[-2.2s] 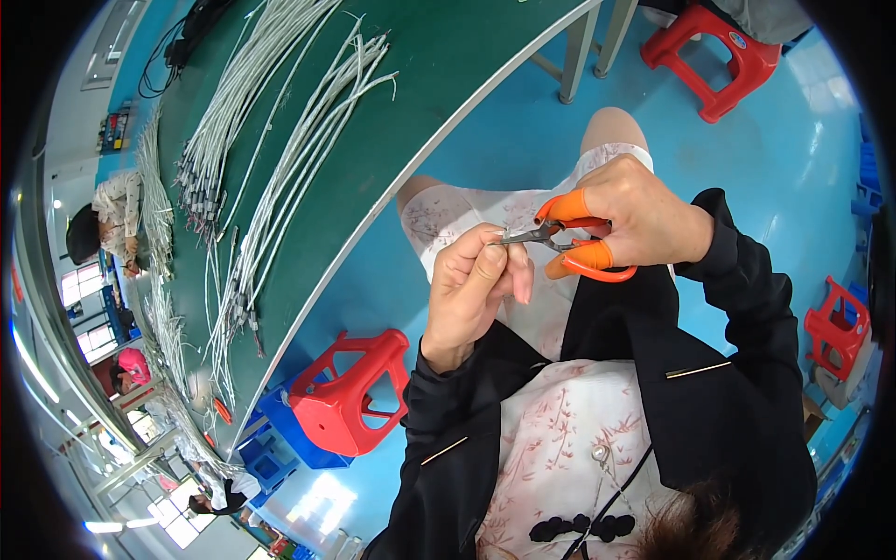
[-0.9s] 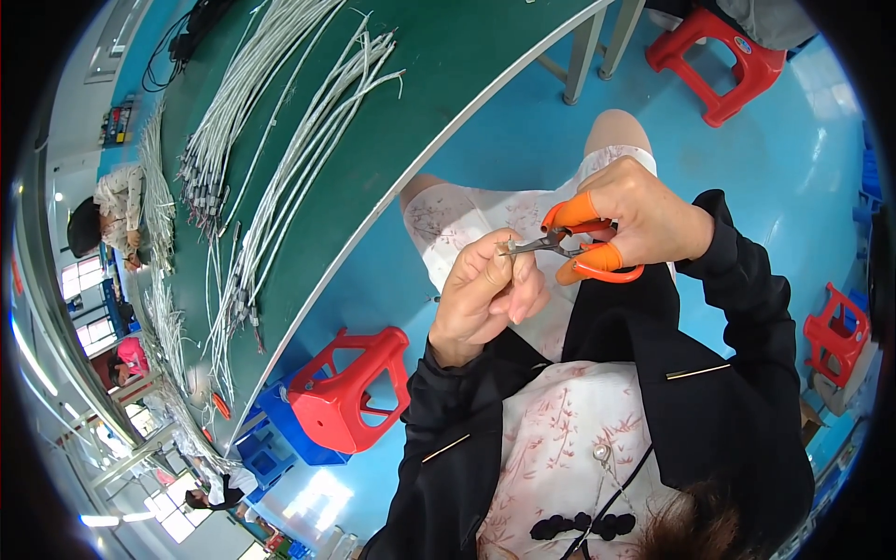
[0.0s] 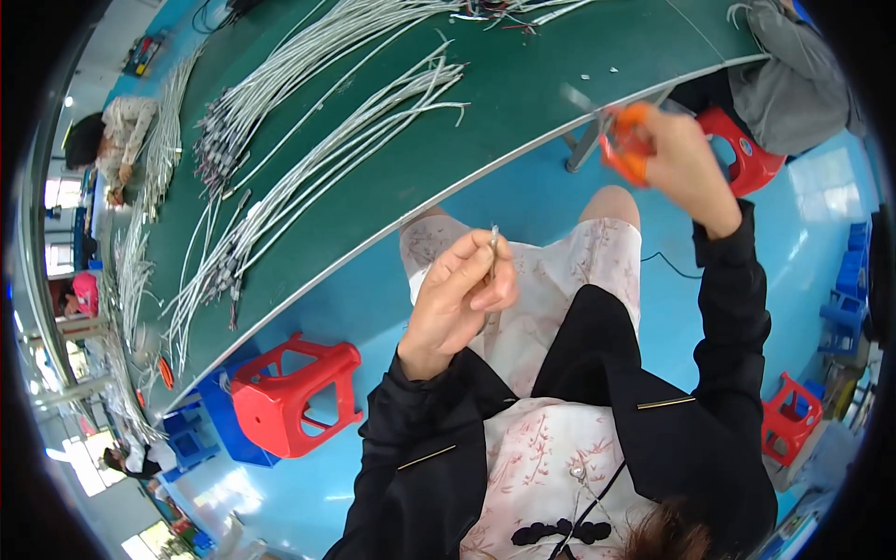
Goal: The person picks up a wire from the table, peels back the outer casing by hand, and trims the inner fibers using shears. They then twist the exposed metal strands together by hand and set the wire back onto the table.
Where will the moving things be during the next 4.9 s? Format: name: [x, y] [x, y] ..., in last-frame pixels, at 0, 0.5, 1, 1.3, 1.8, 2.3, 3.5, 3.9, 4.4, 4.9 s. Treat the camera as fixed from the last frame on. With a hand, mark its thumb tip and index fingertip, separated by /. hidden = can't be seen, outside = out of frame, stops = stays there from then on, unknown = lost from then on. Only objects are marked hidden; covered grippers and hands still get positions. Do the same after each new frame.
orange-handled shears: [613, 129] [569, 90] [569, 90] [569, 90] [569, 90] [569, 90] [579, 217] [585, 230] [577, 232] [591, 268]
grey wire: [493, 245] [420, 305] [467, 356] [472, 378] [544, 314] [522, 284] [538, 257] [544, 268] [540, 267] [531, 257]
left hand: [481, 242]/[499, 257] [516, 274]/[514, 259] [530, 399]/[544, 380] [531, 424]/[546, 405] [535, 328]/[535, 316] [523, 294]/[523, 287] [541, 268]/[547, 265] [546, 279]/[554, 268] [532, 277]/[551, 266] [533, 269]/[535, 258]
right hand: [609, 166]/[609, 132] [545, 235]/[548, 237] [573, 398]/[590, 387] [574, 425]/[580, 417] [568, 294]/[569, 332] [604, 74]/[595, 56] [566, 244]/[556, 229] [567, 259]/[559, 249] [574, 244]/[555, 251] [577, 283]/[563, 263]

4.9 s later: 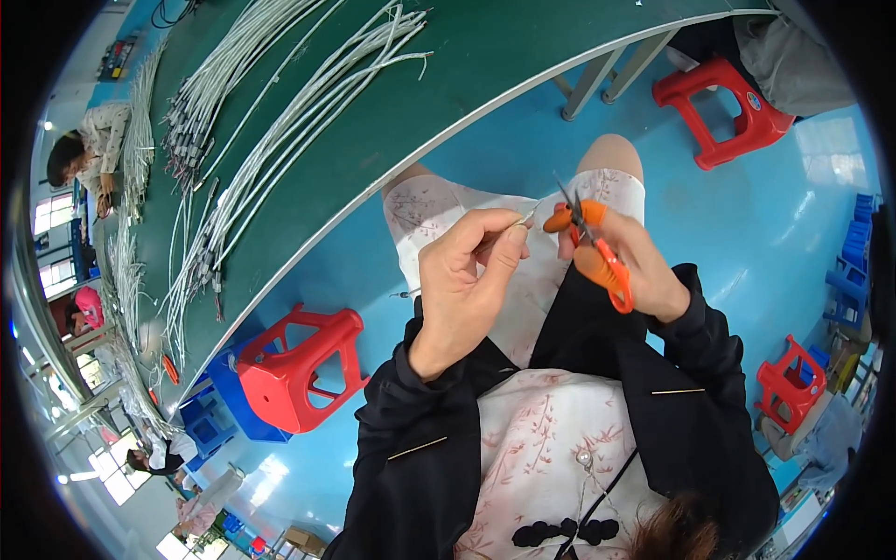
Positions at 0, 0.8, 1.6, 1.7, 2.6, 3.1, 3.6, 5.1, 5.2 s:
orange-handled shears: [588, 238] [568, 257] [566, 259] [567, 261] [568, 259] [567, 255] [566, 254] outside outside
grey wire: [518, 224] [434, 257] [419, 271] [419, 272] [417, 260] [429, 237] [414, 249] [493, 222] [496, 211]
left hand: [520, 238]/[522, 224] [534, 237]/[534, 230] [529, 241]/[535, 240] [530, 241]/[538, 242] [529, 245]/[533, 240] [525, 238]/[527, 226] [524, 238]/[526, 234] [504, 231]/[506, 221] [494, 226]/[494, 214]
right hand: [572, 253]/[557, 227] [548, 274]/[545, 259] [552, 277]/[546, 255] [553, 278]/[548, 256] [550, 280]/[555, 257] [549, 273]/[561, 262] [555, 270]/[560, 258] outside [543, 59]/[546, 39]

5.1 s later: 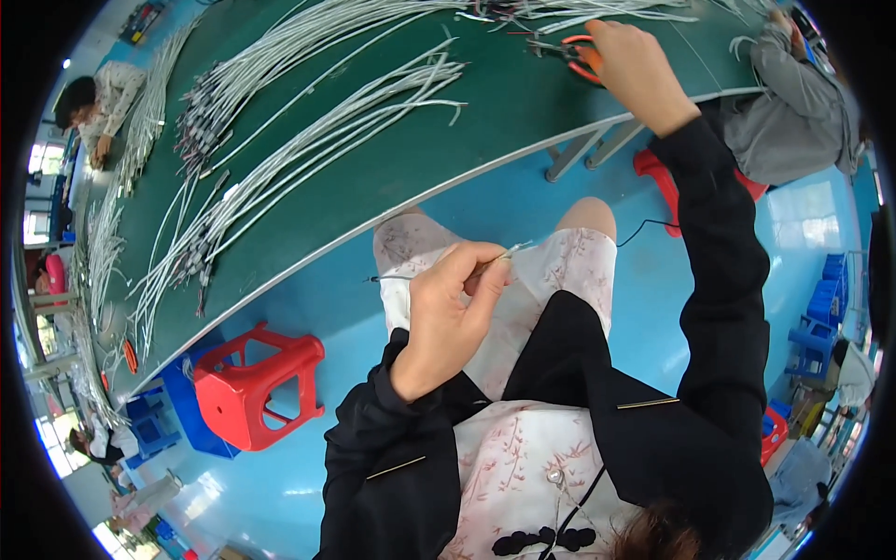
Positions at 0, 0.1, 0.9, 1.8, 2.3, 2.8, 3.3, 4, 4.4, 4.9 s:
orange-handled shears: [571, 55] [605, 78] stops
grey wire: [493, 260] [497, 251] [456, 317] [494, 235] [512, 285] [499, 300] [488, 263] [466, 303] [462, 285] [457, 287]
left hand: [501, 269]/[504, 260] [494, 264]/[495, 252] [445, 326]/[448, 314] [494, 253]/[498, 239] [489, 247]/[499, 237] [482, 259]/[482, 243] [475, 258]/[473, 252] [453, 272]/[446, 264] [446, 275]/[442, 269] [441, 274]/[436, 269]
right hand: [579, 64]/[588, 45] [558, 126]/[563, 109] [627, 249]/[636, 255] [516, 258]/[499, 243] [518, 263]/[499, 265] [507, 279]/[508, 270] [502, 275]/[508, 262] [471, 287]/[484, 274] [473, 292]/[491, 283] [470, 296]/[484, 284]

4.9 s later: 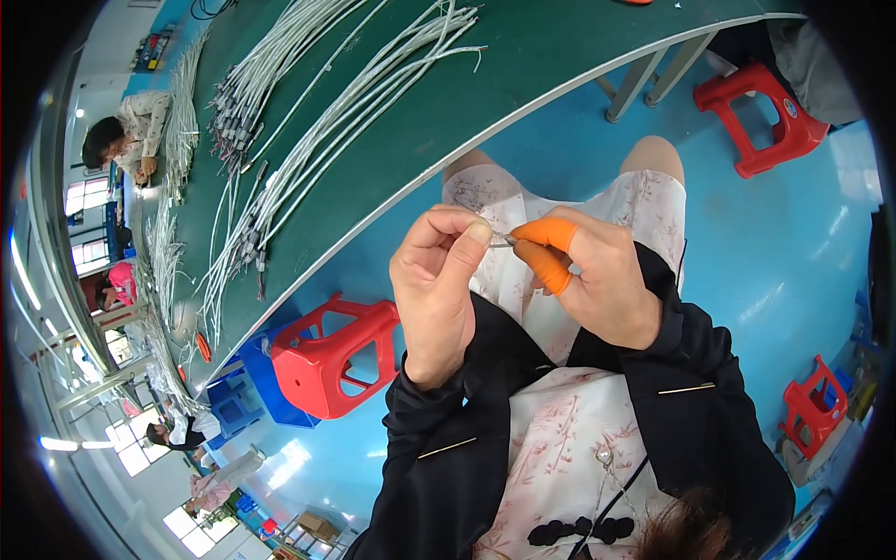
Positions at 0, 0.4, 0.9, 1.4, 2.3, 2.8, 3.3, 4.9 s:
grey wire: [504, 245] [510, 236] [506, 261] [503, 243] [505, 240] [521, 276] [506, 263] [512, 252]
left hand: [483, 233]/[478, 229] [482, 230]/[479, 223] [480, 227]/[481, 220] [481, 229]/[477, 226] [480, 226]/[480, 225] [495, 236]/[497, 219] [491, 242]/[494, 228] [499, 220]/[502, 209]
right hand: [521, 253]/[534, 240] [523, 245]/[539, 235] [521, 262]/[540, 248] [527, 250]/[532, 235] [523, 254]/[530, 240] [523, 265]/[524, 258] [524, 263]/[528, 254] [528, 243]/[524, 232]

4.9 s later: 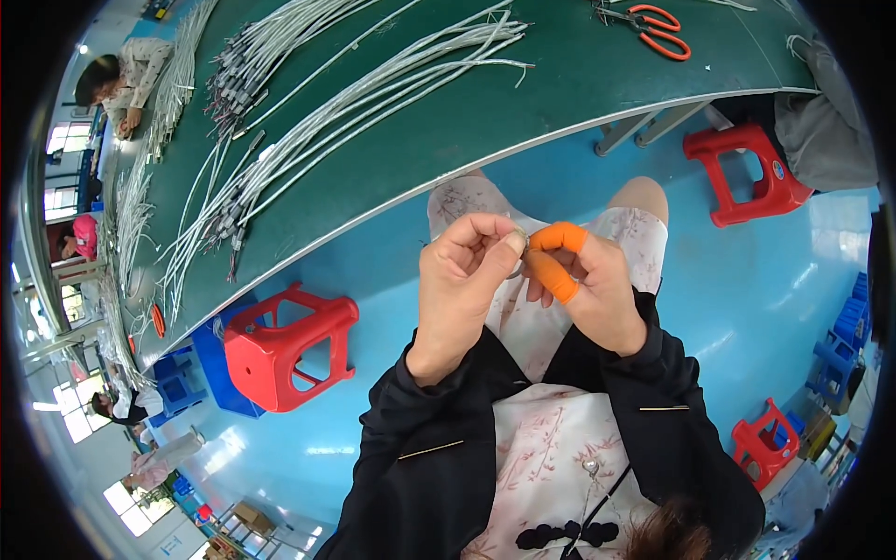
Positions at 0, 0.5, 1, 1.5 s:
grey wire: [518, 272] [532, 286] [531, 308] [533, 305]
right hand: [534, 265]/[531, 254] [557, 246]/[536, 242] stops

